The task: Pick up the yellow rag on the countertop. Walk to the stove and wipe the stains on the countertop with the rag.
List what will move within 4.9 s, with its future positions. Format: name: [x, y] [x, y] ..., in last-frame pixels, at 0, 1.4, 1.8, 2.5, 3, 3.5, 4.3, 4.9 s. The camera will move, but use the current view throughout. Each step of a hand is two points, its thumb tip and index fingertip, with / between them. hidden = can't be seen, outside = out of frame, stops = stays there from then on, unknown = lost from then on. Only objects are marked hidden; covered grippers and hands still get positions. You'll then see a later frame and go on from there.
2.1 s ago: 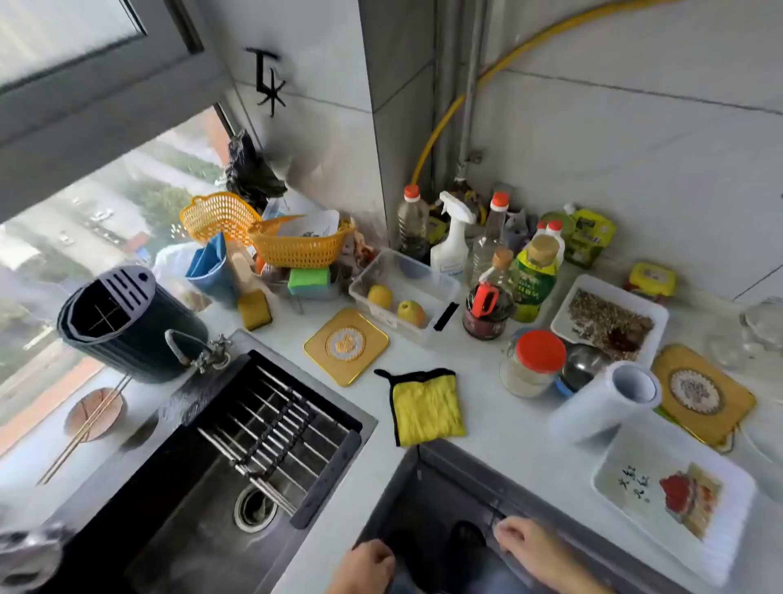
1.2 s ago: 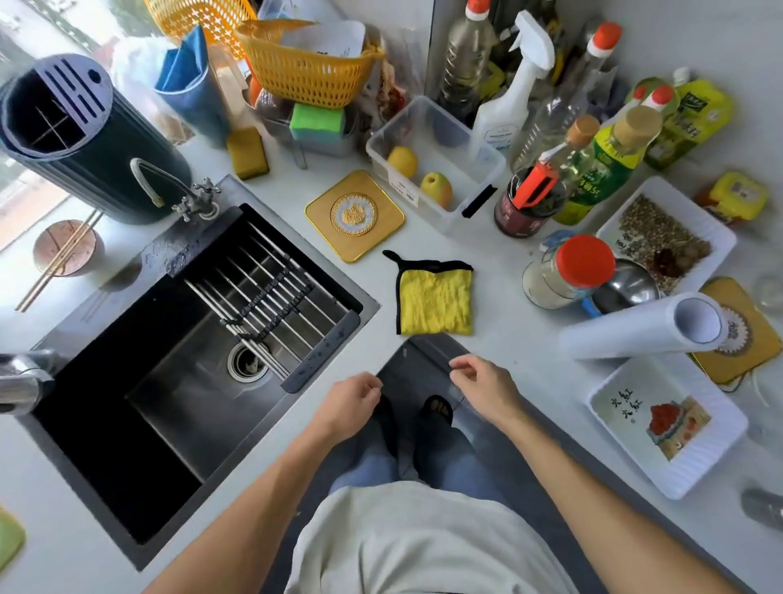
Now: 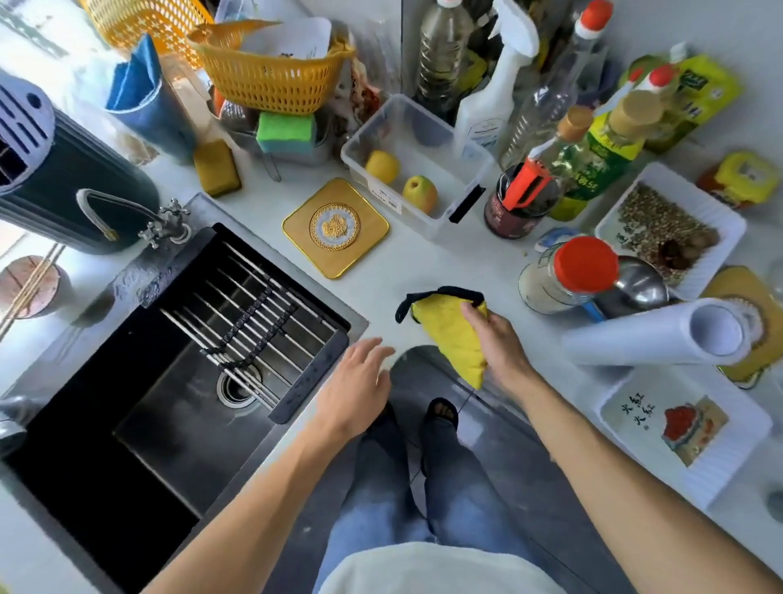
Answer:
yellow rag with black trim: [455, 331] outside outside outside outside outside outside outside
left hand: [381, 368]/[390, 348] [577, 588]/[564, 583] outside outside outside outside outside outside
right hand: [463, 303]/[457, 329] outside outside outside outside outside outside outside

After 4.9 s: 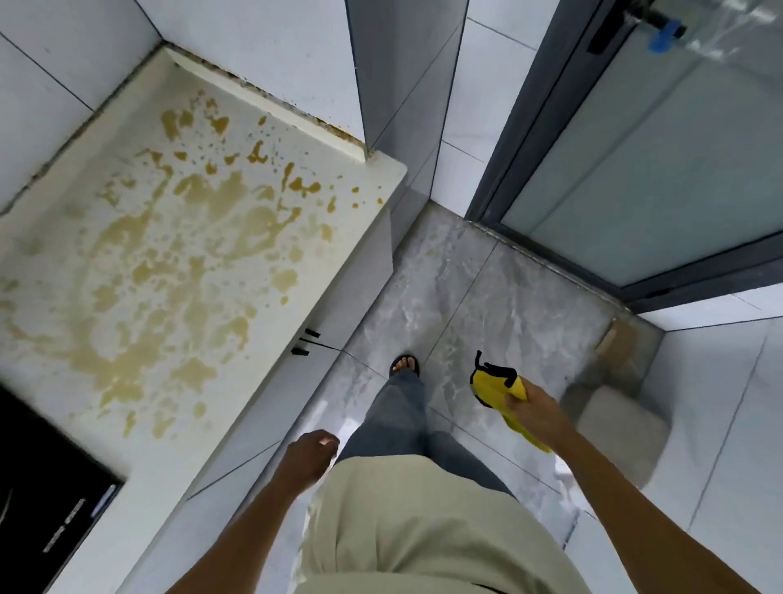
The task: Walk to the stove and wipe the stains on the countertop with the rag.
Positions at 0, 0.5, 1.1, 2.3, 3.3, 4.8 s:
yellow rag with black trim: [503, 397] [544, 329] [419, 195] [346, 214] [303, 195] [286, 231]
left hand: [329, 445]/[335, 454] [382, 315]/[390, 320] [363, 323]/[357, 316] [337, 282]/[319, 271] [346, 297]/[311, 278] [349, 260]/[315, 266]
right hand: [509, 401]/[500, 389] [524, 327]/[525, 328] [428, 191]/[415, 193] [341, 237]/[318, 213] [295, 216]/[274, 195] [296, 251]/[263, 249]

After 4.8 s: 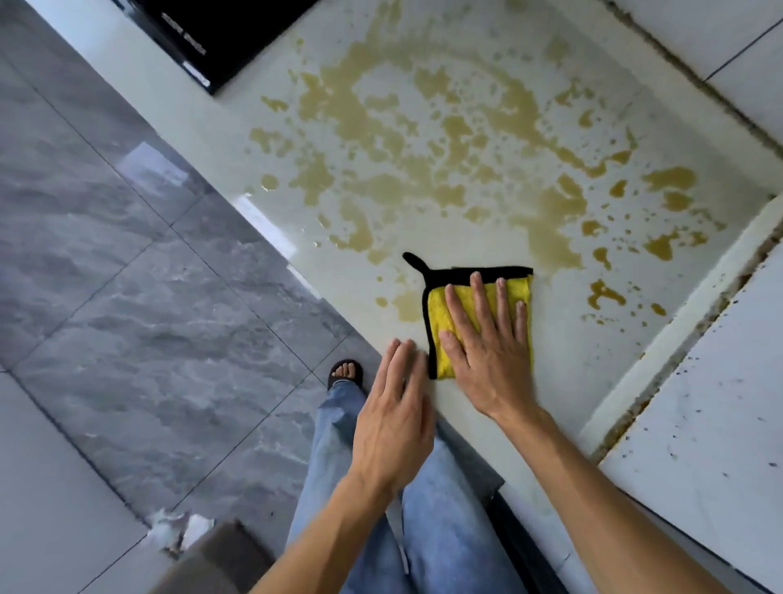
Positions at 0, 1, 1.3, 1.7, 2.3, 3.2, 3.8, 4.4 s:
yellow rag with black trim: [478, 322] [406, 275] [427, 256] [373, 243] [375, 233] [505, 268] [526, 293] [591, 332]
left hand: [419, 401]/[420, 353] [420, 364]/[378, 334] [420, 364]/[378, 334] [420, 363]/[378, 335] [422, 362]/[379, 335] [428, 274]/[433, 242] [427, 282]/[432, 245] [428, 281]/[432, 246]
right hand: [447, 329]/[458, 286] [380, 295]/[370, 250] [402, 272]/[399, 227] [348, 268]/[331, 223] [346, 255]/[336, 209] [474, 266]/[499, 228] [492, 287]/[524, 253] [554, 316]/[592, 290]

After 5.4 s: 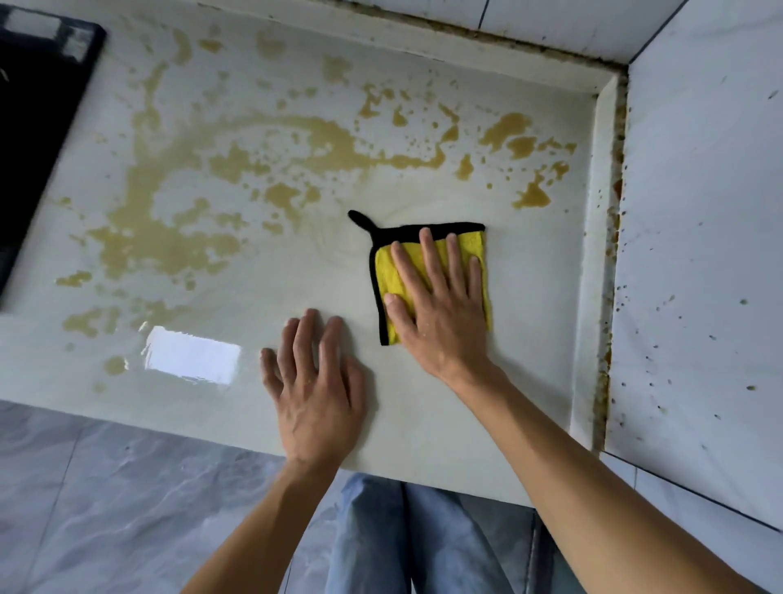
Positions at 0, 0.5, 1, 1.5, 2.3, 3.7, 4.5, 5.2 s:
yellow rag with black trim: [431, 282] [438, 293] [432, 257] [429, 300] [355, 253] [493, 204] [486, 231] [464, 138]
left hand: [345, 361]/[327, 322] [345, 360]/[327, 323] [345, 358]/[328, 323] [344, 360]/[328, 325] [343, 359]/[320, 321] [345, 364]/[320, 322] [346, 366]/[323, 322] [429, 317]/[420, 275]
right hand: [395, 295]/[404, 246] [384, 286]/[410, 261] [465, 221]/[464, 202] [391, 301]/[392, 251] [325, 262]/[302, 226] [462, 198]/[475, 159] [453, 233]/[468, 192] [432, 137]/[445, 98]

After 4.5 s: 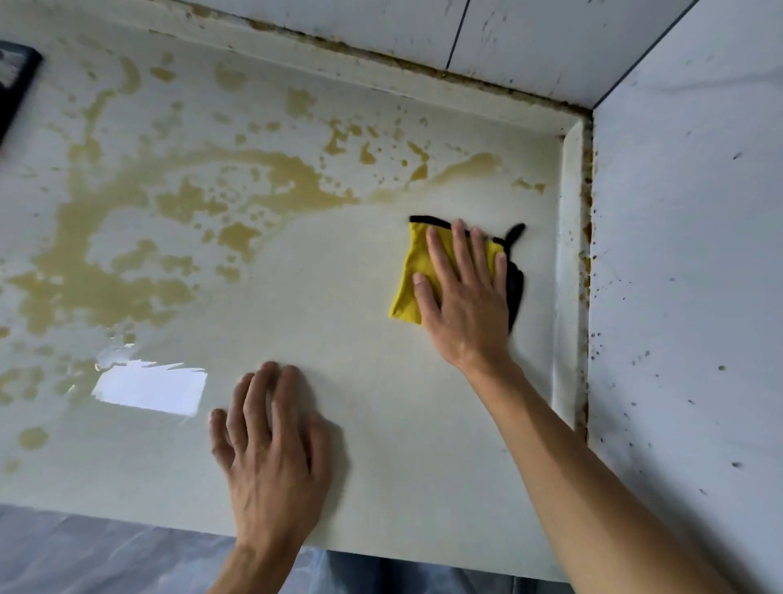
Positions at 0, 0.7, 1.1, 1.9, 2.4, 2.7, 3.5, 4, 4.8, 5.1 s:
yellow rag with black trim: [458, 274] [434, 177] [443, 158] [340, 197] [336, 138] [337, 198] [346, 268] [339, 273] [227, 160] [311, 178]
left hand: [309, 425]/[283, 375] [399, 366]/[390, 321] [402, 369]/[391, 321] [400, 364]/[388, 322] [399, 361]/[388, 321] [399, 364]/[388, 322] [363, 396]/[346, 354] stops
right hand: [424, 276]/[439, 233] [400, 176]/[413, 136] [413, 142]/[437, 110] [304, 207]/[298, 160] [299, 135]/[309, 93] [306, 219]/[286, 174] [320, 219]/[327, 196] [318, 223]/[308, 207] outside outside

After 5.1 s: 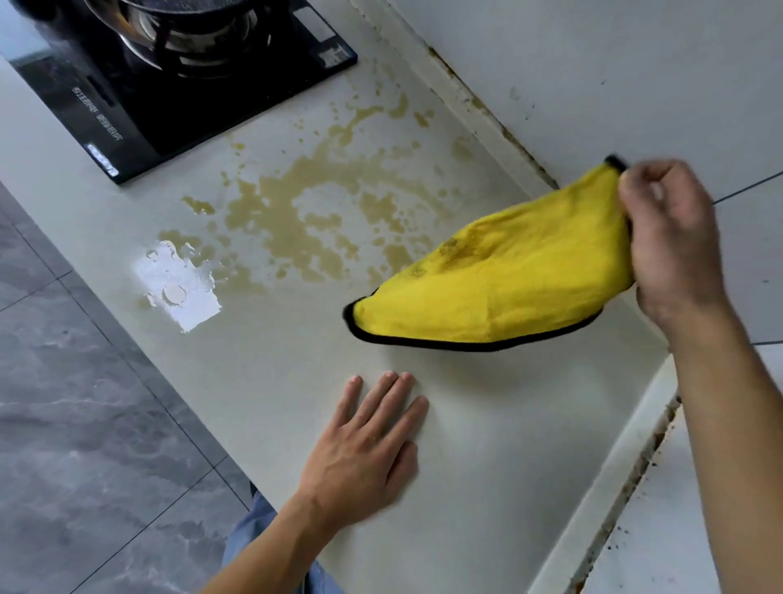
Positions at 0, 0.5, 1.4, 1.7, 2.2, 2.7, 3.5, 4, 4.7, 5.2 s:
yellow rag with black trim: [508, 269] [512, 321] [457, 329] [454, 278] [399, 270] [325, 284] [219, 337] [192, 310] [222, 205] [277, 217]
left hand: [407, 441]/[415, 398] [407, 440]/[415, 397] [407, 440]/[414, 397] [408, 440]/[414, 398] [407, 441]/[413, 398] [370, 438]/[372, 394] [358, 447]/[342, 404] [359, 446]/[343, 405] [356, 447]/[343, 393] [351, 442]/[346, 393]
right hand: [628, 170]/[617, 182] [598, 268]/[603, 273] [415, 352]/[432, 297] [428, 280]/[438, 242] [363, 278]/[375, 236] [292, 306]/[287, 256] [198, 376]/[166, 333] [163, 346]/[133, 301] [187, 225]/[176, 181] [244, 232]/[241, 187]

